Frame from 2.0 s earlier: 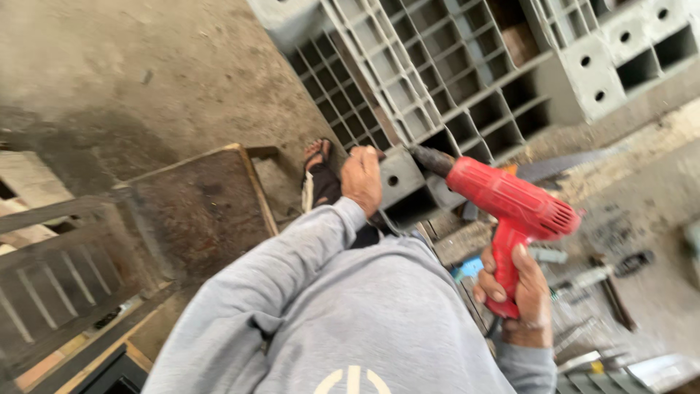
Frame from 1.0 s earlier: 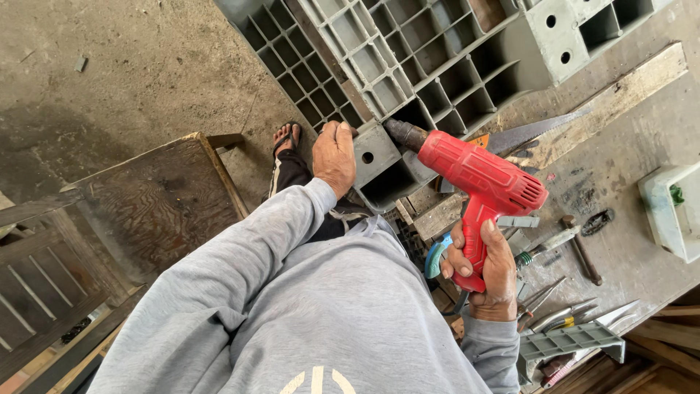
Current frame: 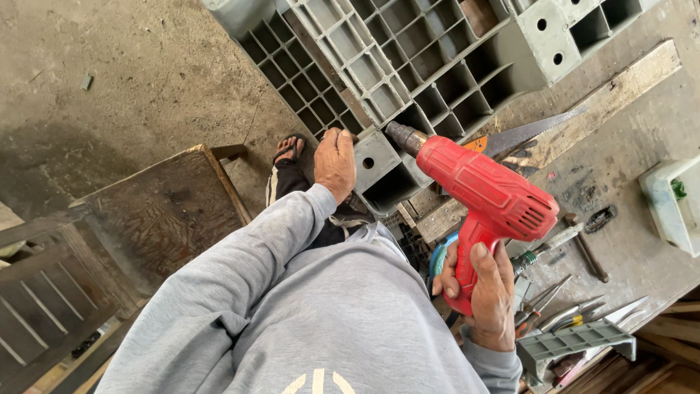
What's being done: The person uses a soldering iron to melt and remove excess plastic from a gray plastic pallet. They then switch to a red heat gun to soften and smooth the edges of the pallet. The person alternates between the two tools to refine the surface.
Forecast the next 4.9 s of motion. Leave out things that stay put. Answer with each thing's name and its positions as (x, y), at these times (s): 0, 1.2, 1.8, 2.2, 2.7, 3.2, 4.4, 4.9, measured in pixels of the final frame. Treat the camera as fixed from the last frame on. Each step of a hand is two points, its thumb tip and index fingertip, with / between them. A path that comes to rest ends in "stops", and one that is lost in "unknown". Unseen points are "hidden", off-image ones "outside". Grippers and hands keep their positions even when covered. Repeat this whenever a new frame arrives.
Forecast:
red heat gun: (481, 199) (400, 223) (413, 227) (421, 231) (443, 219) (466, 205) (448, 325) (427, 330)
left hand: (344, 131)/(349, 143) (387, 34)/(376, 34) (390, 24)/(367, 33) (383, 8)/(368, 26) (345, 155)/(332, 167) (390, 237)/(382, 229) (432, 330)/(435, 309) (410, 342)/(411, 330)
right hand: (482, 244)/(466, 233) (376, 265)/(369, 254) (389, 267)/(374, 255) (399, 270)/(390, 250) (424, 258)/(415, 238) (451, 244)/(435, 232) (415, 319)/(416, 313) (409, 318)/(416, 333)

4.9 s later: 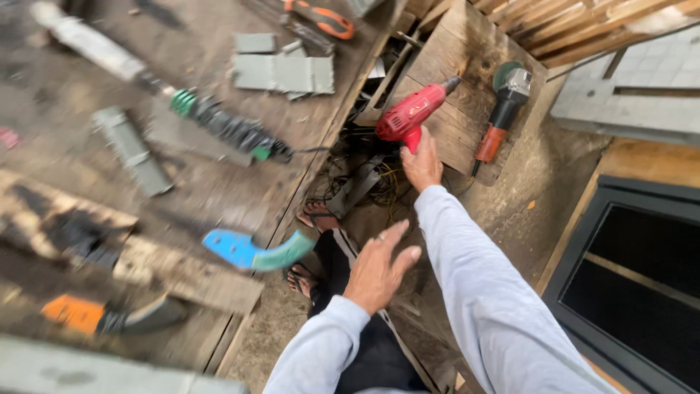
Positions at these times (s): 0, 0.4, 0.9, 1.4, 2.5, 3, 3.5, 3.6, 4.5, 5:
red heat gun: (412, 115) (426, 97) (417, 118) stops
soldering iron with green and black taped handle: (177, 101) (177, 101) (177, 101) (190, 95) outside outside outside outside outside outside
left hand: (416, 251)/(403, 222) (421, 192)/(410, 176) (334, 223)/(315, 191) outside outside outside outside outside outside outside
right hand: (404, 148)/(423, 125) (410, 130)/(432, 110) (298, 149)/(296, 120) (217, 125)/(226, 102) outside outside outside outside outside outside

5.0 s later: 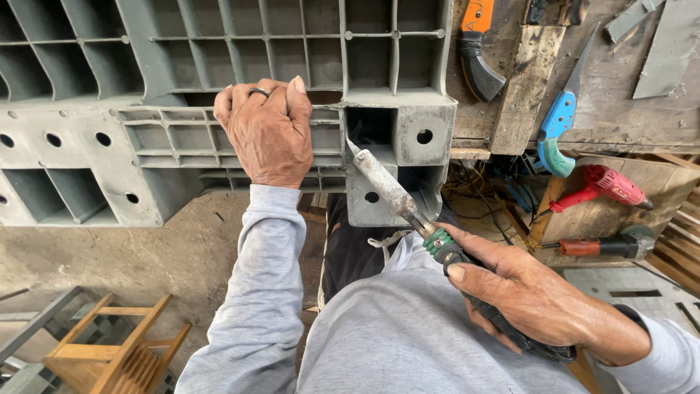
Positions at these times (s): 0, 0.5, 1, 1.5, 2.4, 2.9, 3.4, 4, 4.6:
soldering iron with green and black taped handle: (435, 240) (447, 241) (432, 232) (428, 237) (428, 239) (428, 245) (413, 258) (418, 248) (426, 213)
right hand: (456, 269)/(439, 231) (472, 262)/(461, 265) (467, 241)/(455, 265) (452, 264)/(420, 232) (458, 241)/(469, 286) (461, 252)/(468, 302) (441, 271)/(445, 315) (450, 258)/(453, 309) (468, 218)/(465, 279)

